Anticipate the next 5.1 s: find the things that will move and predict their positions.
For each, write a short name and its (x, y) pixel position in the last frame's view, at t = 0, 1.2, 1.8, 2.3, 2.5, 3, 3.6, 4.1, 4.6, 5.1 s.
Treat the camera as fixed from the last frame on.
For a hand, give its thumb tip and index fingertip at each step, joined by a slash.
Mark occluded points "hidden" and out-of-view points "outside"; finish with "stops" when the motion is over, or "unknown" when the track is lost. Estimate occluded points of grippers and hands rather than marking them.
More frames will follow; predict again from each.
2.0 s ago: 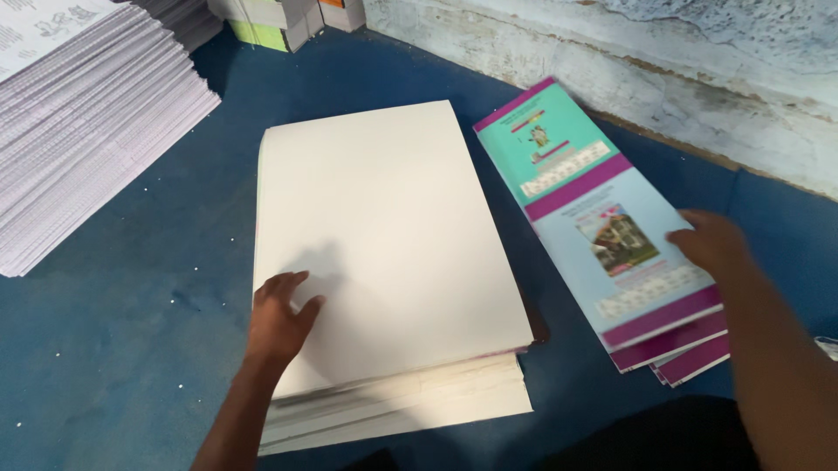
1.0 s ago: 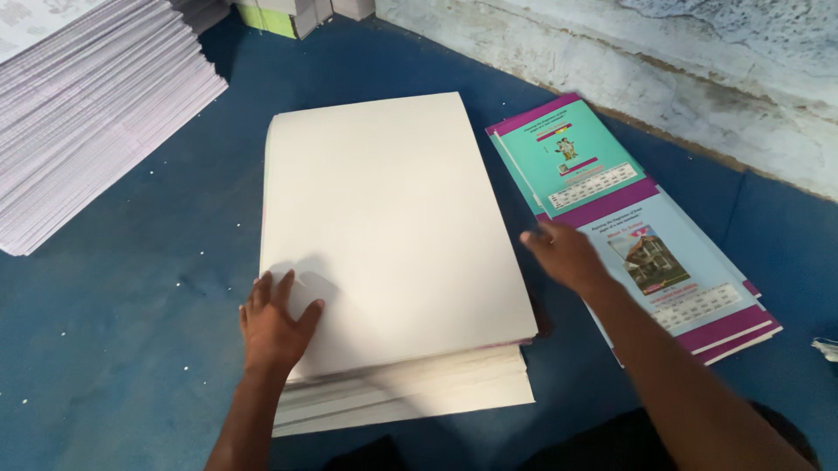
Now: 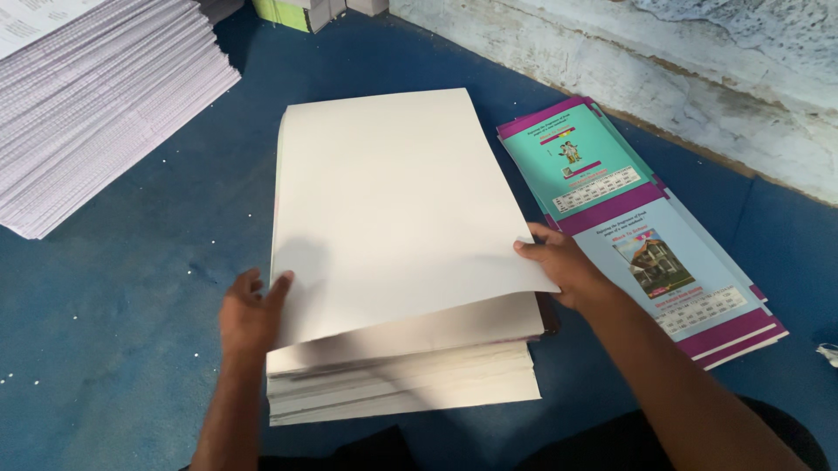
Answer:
teal, blue and purple cover sheet: (399, 216) (420, 220) (422, 189) (399, 186) (394, 192) (398, 199) stops
left hand: (292, 277)/(256, 273) (363, 301)/(340, 274) (378, 242)/(380, 265) (367, 253)/(369, 269) (354, 253)/(366, 258) (356, 256)/(318, 238) (355, 261)/(326, 246) (351, 261)/(322, 240) stops
right hand: (513, 244)/(510, 229) (489, 241)/(482, 204) (409, 274)/(403, 248) (396, 221)/(401, 177) (394, 217)/(402, 172) (393, 233)/(400, 187) (384, 237)/(392, 188) stops

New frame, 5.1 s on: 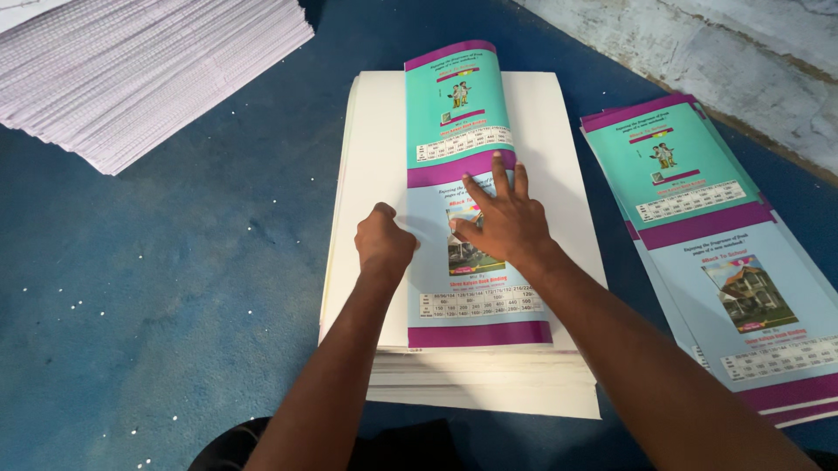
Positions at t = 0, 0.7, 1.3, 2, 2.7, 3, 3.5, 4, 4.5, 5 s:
teal, blue and purple cover sheet: (469, 188) (468, 190) (466, 183) (473, 185) (473, 185) (473, 186) (473, 185) (470, 180) (470, 179) (467, 171)
brown wooden block: (622, 330) (622, 330) (622, 330) (622, 330) (630, 278) (621, 213) (542, 246) (524, 169) (511, 113) (503, 77)
left hand: (415, 245)/(390, 215) (451, 258)/(437, 225) (452, 265)/(471, 207) (467, 268)/(471, 209) (466, 271)/(471, 208) (466, 271)/(471, 209) (465, 269)/(470, 210) (464, 263)/(468, 210) (464, 252)/(466, 200) (466, 247)/(462, 194)
right hand: (454, 228)/(467, 177) (471, 211)/(480, 170) (469, 217)/(483, 174) (612, 263)/(622, 268) (616, 270)/(626, 263) (609, 226)/(611, 203) (552, 257)/(519, 232) (535, 185)/(512, 159) (519, 133)/(503, 103) (511, 101)/(507, 65)

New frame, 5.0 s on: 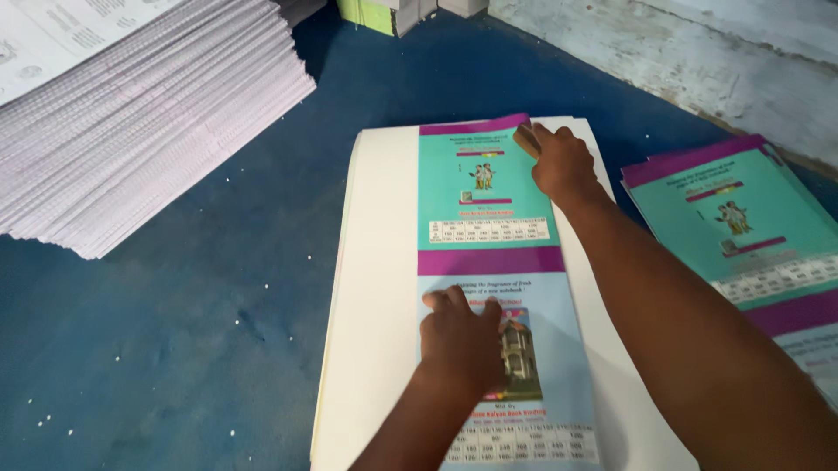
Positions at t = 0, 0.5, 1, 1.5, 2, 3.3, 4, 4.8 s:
teal, blue and purple cover sheet: (494, 272) (491, 261) (502, 278) (513, 315) (516, 337) (512, 340) (515, 340) (614, 369)
brown wooden block: (534, 147) (529, 119) (540, 166) (553, 258) (580, 361) outside outside outside
left hand: (496, 379)/(487, 299) (498, 370)/(485, 297) (500, 385)/(491, 306) (494, 394)/(489, 314) (496, 401)/(479, 324) (492, 412)/(472, 324) (492, 410)/(470, 324) (596, 436)/(554, 362)
right hand: (543, 165)/(536, 123) (535, 129)/(528, 112) (550, 180)/(533, 147) (563, 261)/(538, 234) (586, 359)/(549, 325) outside (722, 444)/(714, 404) (686, 416)/(682, 414)

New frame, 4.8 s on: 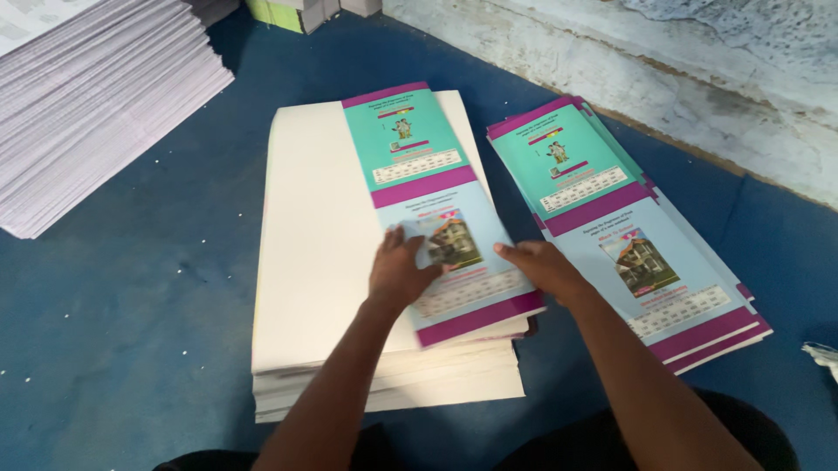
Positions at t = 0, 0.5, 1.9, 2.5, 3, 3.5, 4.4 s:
teal, blue and purple cover sheet: (433, 207) (507, 191) (603, 217) stops
teal, blue and purple cover sheet: (354, 226) (354, 226) (354, 226) (388, 222) (390, 219) (387, 214) (420, 226)
left hand: (448, 272)/(423, 236) (384, 267)/(370, 238) (309, 292)/(290, 269) (309, 293)/(275, 269) (308, 293)/(264, 267) (240, 284)/(237, 285) (310, 300)/(297, 281)
right hand: (500, 252)/(508, 261) (584, 233)/(589, 210) (596, 226)/(619, 207) (488, 274)/(512, 262) (487, 263)/(498, 245) (496, 254)/(502, 243) (536, 259)/(543, 226)

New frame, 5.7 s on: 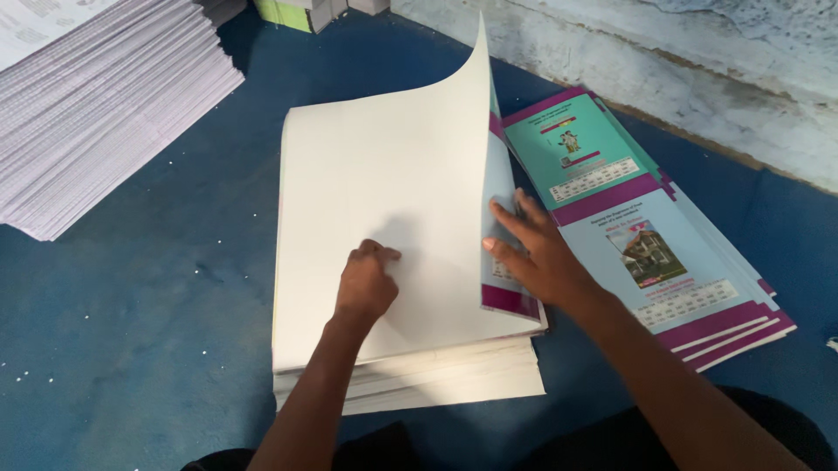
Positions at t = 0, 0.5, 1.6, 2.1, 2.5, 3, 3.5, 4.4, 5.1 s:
teal, blue and purple cover sheet: (426, 216) (451, 191) (414, 192) (423, 191) stops
left hand: (379, 278)/(394, 255) (387, 215)/(384, 247) (377, 224)/(383, 231) (390, 249)/(360, 242) (391, 248)/(357, 237) (390, 248)/(359, 238) (389, 250)/(361, 240) (388, 250)/(359, 220) (388, 252)/(363, 218)
right hand: (490, 248)/(495, 208) (453, 271)/(445, 231) (411, 211)/(430, 167) (415, 222)/(428, 173) stops

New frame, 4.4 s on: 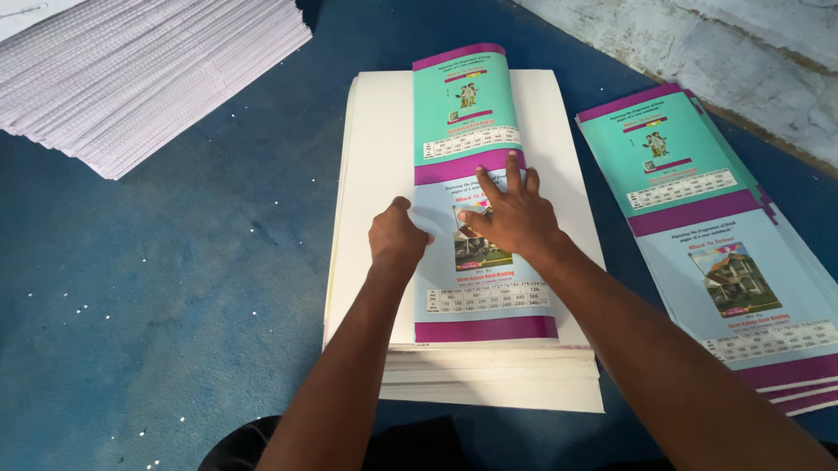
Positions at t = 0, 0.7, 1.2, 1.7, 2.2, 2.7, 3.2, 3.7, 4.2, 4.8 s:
teal, blue and purple cover sheet: (477, 187) (476, 187) (474, 190) (468, 193) (459, 191) (464, 185) (459, 187) (461, 188) (466, 188) (469, 191)
brown wooden block: hidden hidden hidden hidden hidden hidden (593, 296) (605, 255) (523, 236) (517, 208)
left hand: (430, 241)/(405, 207) (429, 243)/(409, 206) (435, 236)/(441, 210) (465, 284)/(466, 209) (457, 289)/(458, 214) (456, 283)/(459, 208) (448, 286)/(455, 209) (450, 285)/(457, 208) (457, 285)/(461, 208) (461, 289)/(462, 214)
right hand: (460, 220)/(480, 169) (461, 219)/(481, 172) (464, 214)/(479, 174) (471, 218)/(479, 173) (463, 223)/(475, 180) (559, 201)/(550, 178) (587, 289)/(598, 273) (599, 249)/(609, 236) (535, 243)/(516, 214) (527, 213)/(511, 188)

